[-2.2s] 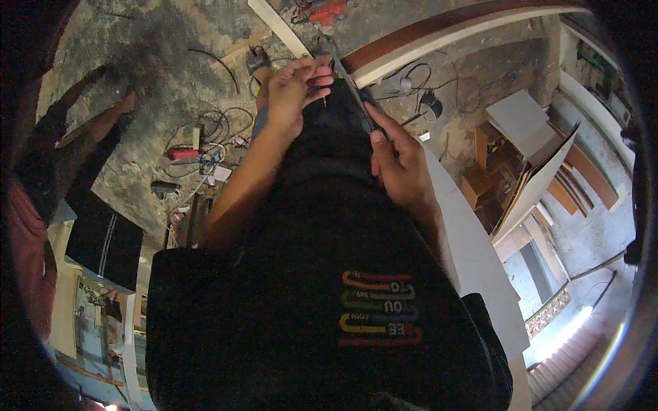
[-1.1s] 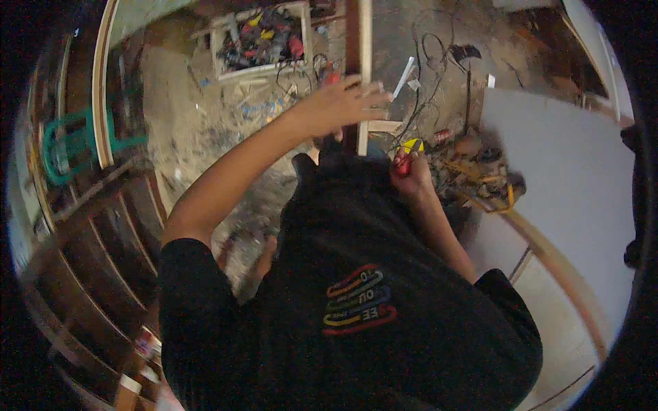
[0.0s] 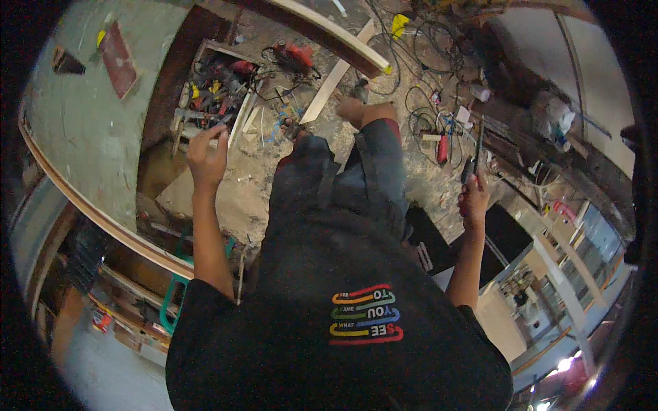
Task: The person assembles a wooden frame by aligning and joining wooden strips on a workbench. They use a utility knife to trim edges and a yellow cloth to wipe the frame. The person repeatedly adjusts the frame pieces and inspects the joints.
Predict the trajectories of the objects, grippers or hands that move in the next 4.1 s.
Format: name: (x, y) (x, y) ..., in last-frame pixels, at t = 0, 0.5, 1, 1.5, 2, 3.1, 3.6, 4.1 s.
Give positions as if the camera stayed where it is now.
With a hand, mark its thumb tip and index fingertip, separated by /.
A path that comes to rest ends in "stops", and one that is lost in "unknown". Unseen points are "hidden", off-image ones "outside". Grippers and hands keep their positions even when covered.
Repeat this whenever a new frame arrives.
red-handled metal file: (475, 166) (380, 156) (322, 159) (339, 161) (408, 201) (521, 190) hidden hidden
short pale wooden plank with angled ends: (337, 72) (337, 72) (337, 72) (335, 77) (414, 68) outside stops
left hand: (225, 133)/(222, 125) (304, 129)/(298, 121) (323, 79)/(320, 66) (348, 84)/(348, 79) (447, 114)/(446, 104) unknown
right hand: (472, 175)/(474, 166) (377, 154)/(372, 155) (322, 151)/(319, 152) (339, 155)/(333, 157) (401, 200)/(397, 205) (508, 192)/(507, 193) (398, 169)/(396, 171) (332, 139)/(328, 134)

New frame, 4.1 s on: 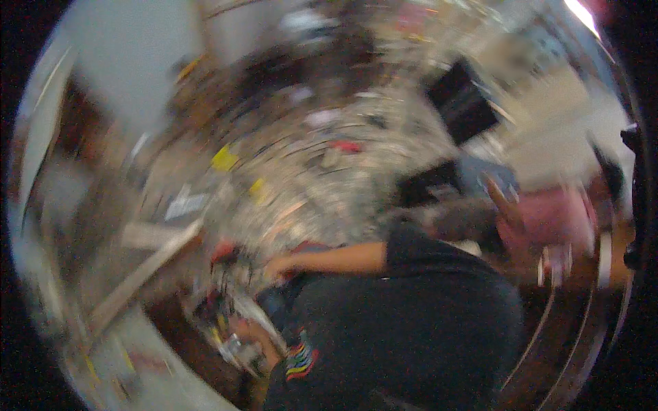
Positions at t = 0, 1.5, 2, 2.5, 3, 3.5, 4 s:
red-handled metal file: hidden (230, 271) (224, 278) (225, 277) (219, 275) (211, 268) (209, 258)
left hand: (243, 312)/(228, 314) (210, 240)/(209, 227) (205, 254)/(205, 229) (208, 258)/(208, 233) (205, 260)/(205, 230) (202, 256)/(201, 221) (204, 257)/(201, 221)
right hand: (268, 271)/(266, 272) (237, 287)/(238, 280) (229, 291)/(231, 281) (231, 290)/(231, 283) (223, 287)/(226, 278) (214, 282)/(215, 270) (211, 265)/(212, 258)

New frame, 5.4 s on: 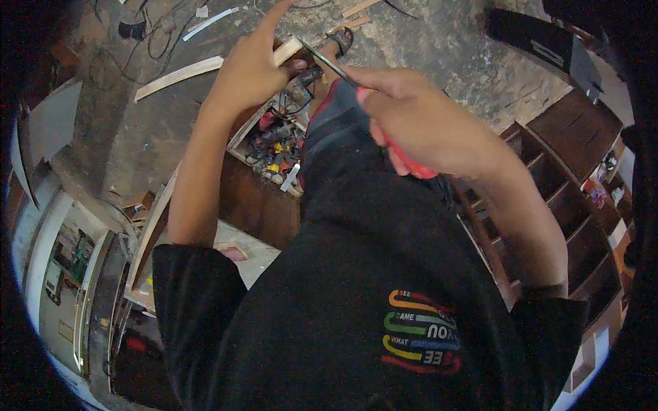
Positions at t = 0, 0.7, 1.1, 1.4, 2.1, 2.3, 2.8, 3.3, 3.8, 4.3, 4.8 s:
red-handled metal file: (355, 84) (331, 79) (326, 93) (341, 80) (444, 134) (451, 120) (473, 59) outside outside outside outside
left hand: (298, 64)/(295, 3) (302, 68)/(297, 7) (300, 67)/(302, 16) (302, 68)/(315, 34) (298, 70)/(308, 57) (308, 70)/(306, 64) (306, 62)/(303, 53) (316, 56)/(315, 44) (280, 7)/(269, 1) (292, 31)/(288, 34) (153, 127)/(153, 159)
right hand: (357, 90)/(347, 79) (327, 85)/(316, 99) (304, 87)/(310, 95) (344, 78)/(342, 85) (444, 126)/(439, 128) (453, 111)/(448, 112) (468, 56)/(463, 55) outside outside outside outside

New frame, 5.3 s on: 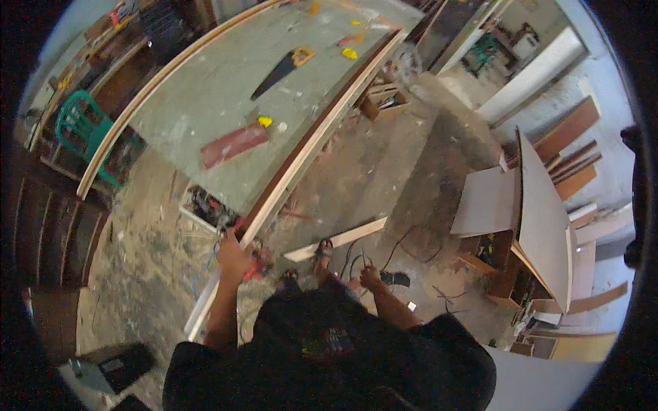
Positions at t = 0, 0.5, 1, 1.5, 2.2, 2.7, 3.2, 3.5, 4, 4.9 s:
red-handled metal file: (365, 267) (344, 269) (298, 272) (223, 258) (213, 269) (185, 294) (190, 317) (185, 317) (192, 315) (213, 326)
left hand: (251, 246)/(233, 231) (246, 247)/(225, 241) (186, 329)/(189, 324) (197, 320)/(196, 319) (208, 315)/(208, 312) (209, 311)/(211, 303) (222, 306)/(227, 304) (216, 309)/(219, 306) (195, 313)/(204, 305) (209, 319)/(211, 320)
right hand: (360, 281)/(361, 277) (357, 255)/(357, 255) (308, 269)/(307, 263) (229, 254)/(232, 254) (214, 271)/(217, 271) (188, 300)/(185, 294) (193, 310)/(190, 312) (191, 312)/(191, 311) (199, 312)/(199, 310) (95, 313)/(107, 327)

